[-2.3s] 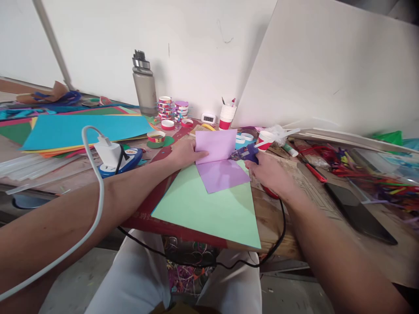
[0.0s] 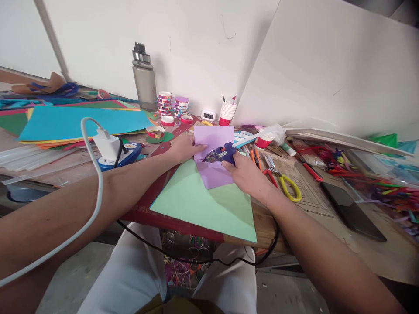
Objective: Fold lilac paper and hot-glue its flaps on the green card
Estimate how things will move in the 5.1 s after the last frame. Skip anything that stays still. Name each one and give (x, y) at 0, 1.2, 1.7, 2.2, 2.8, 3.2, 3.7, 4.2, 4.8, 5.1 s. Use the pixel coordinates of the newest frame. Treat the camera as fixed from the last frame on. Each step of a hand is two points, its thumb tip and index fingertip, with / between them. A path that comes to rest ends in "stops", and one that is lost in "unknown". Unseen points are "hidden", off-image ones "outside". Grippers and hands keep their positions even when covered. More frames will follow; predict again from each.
blue hot glue gun: (223, 154) (230, 153) (231, 156) (220, 156) (218, 154) (224, 156) (236, 155) (243, 154) (244, 153) (249, 152)
right hand: (226, 161)/(227, 161) (230, 161)/(231, 159) (231, 164)/(232, 165) (221, 164)/(220, 161) (221, 163)/(221, 162) (226, 164)/(226, 163) (235, 164)/(235, 164) (242, 163)/(244, 164) (244, 161)/(246, 163) (249, 159)/(251, 161)

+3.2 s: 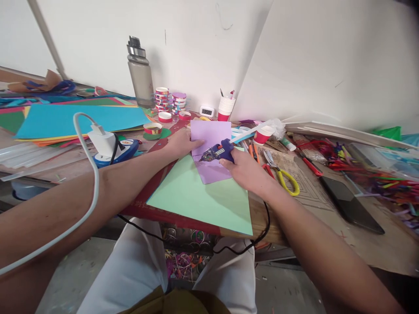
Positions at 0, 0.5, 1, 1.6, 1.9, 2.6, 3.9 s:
blue hot glue gun: (221, 151) (233, 150) (241, 149) (241, 148) (246, 147) (248, 145) (245, 148)
right hand: (223, 159)/(223, 159) (233, 159)/(233, 160) (240, 158)/(241, 159) (241, 156)/(244, 158) (247, 154)/(249, 156) (250, 154)/(254, 157) (245, 155)/(248, 157)

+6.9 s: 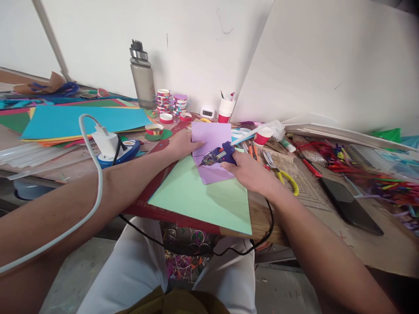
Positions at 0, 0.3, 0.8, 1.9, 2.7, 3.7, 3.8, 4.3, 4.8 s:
blue hot glue gun: (222, 154) (217, 151) (231, 151) (235, 148) (227, 148) (250, 145) (249, 146) (250, 149) (252, 150)
right hand: (222, 163)/(224, 164) (217, 160)/(218, 158) (233, 158)/(233, 159) (235, 156)/(237, 155) (228, 156)/(231, 155) (248, 152)/(250, 155) (249, 154)/(251, 156) (251, 158)/(254, 159) (251, 157)/(255, 161)

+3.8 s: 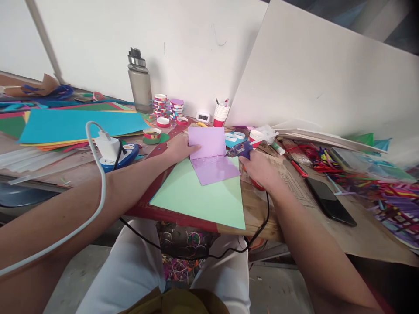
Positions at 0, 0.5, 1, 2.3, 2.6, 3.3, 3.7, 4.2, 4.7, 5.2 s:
lilac paper: (210, 156) (210, 156) (210, 157) (211, 156) (211, 157) (211, 157) (210, 156) (215, 158) (216, 166) (208, 167)
blue hot glue gun: (243, 150) (243, 153) (245, 153) (242, 150) (246, 154) (247, 156) (269, 159) (291, 163) (286, 166) (280, 168)
left hand: (200, 147)/(198, 144) (201, 148)/(198, 145) (201, 147)/(199, 145) (201, 148)/(199, 144) (201, 148)/(200, 145) (201, 148)/(198, 145) (201, 148)/(198, 145) (206, 155)/(198, 157) (202, 174)/(209, 167) (214, 164)/(216, 156)
right hand: (242, 157)/(244, 159) (244, 161)/(247, 162) (245, 160)/(248, 163) (242, 157)/(244, 158) (246, 160)/(249, 162) (245, 163)/(246, 168) (267, 154)/(266, 158) (289, 158)/(290, 162) unknown

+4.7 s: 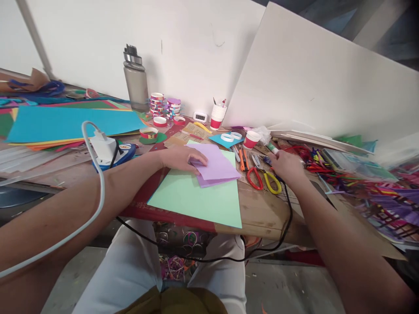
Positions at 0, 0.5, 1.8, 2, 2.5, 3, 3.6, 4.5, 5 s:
lilac paper: (213, 166) (205, 167) stops
left hand: (199, 174)/(206, 167) (211, 164)/(213, 156) (206, 153)/(204, 143) (214, 163)/(210, 149) (212, 165)/(206, 150) (212, 167)/(205, 153) (223, 159)/(218, 147) (216, 168)/(206, 154) (222, 178)/(216, 161)

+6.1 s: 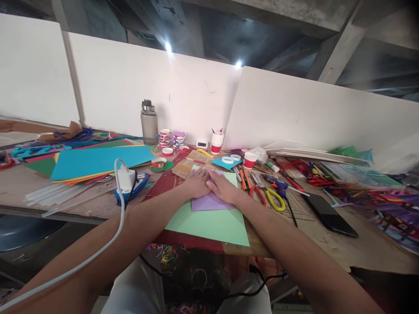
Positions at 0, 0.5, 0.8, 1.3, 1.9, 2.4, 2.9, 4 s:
left hand: (212, 184)/(210, 172) (217, 192)/(216, 175) (216, 193)/(211, 174) (217, 188)/(218, 178) (217, 194)/(221, 184) (220, 196)/(221, 178) (224, 195)/(218, 178) (219, 197)/(220, 178)
right hand: (206, 182)/(207, 169) (208, 181)/(206, 172) (208, 183)/(208, 173) (211, 177)/(211, 162) (206, 181)/(205, 172) (207, 179)/(207, 169) (221, 168)/(222, 156) (208, 180)/(207, 169)

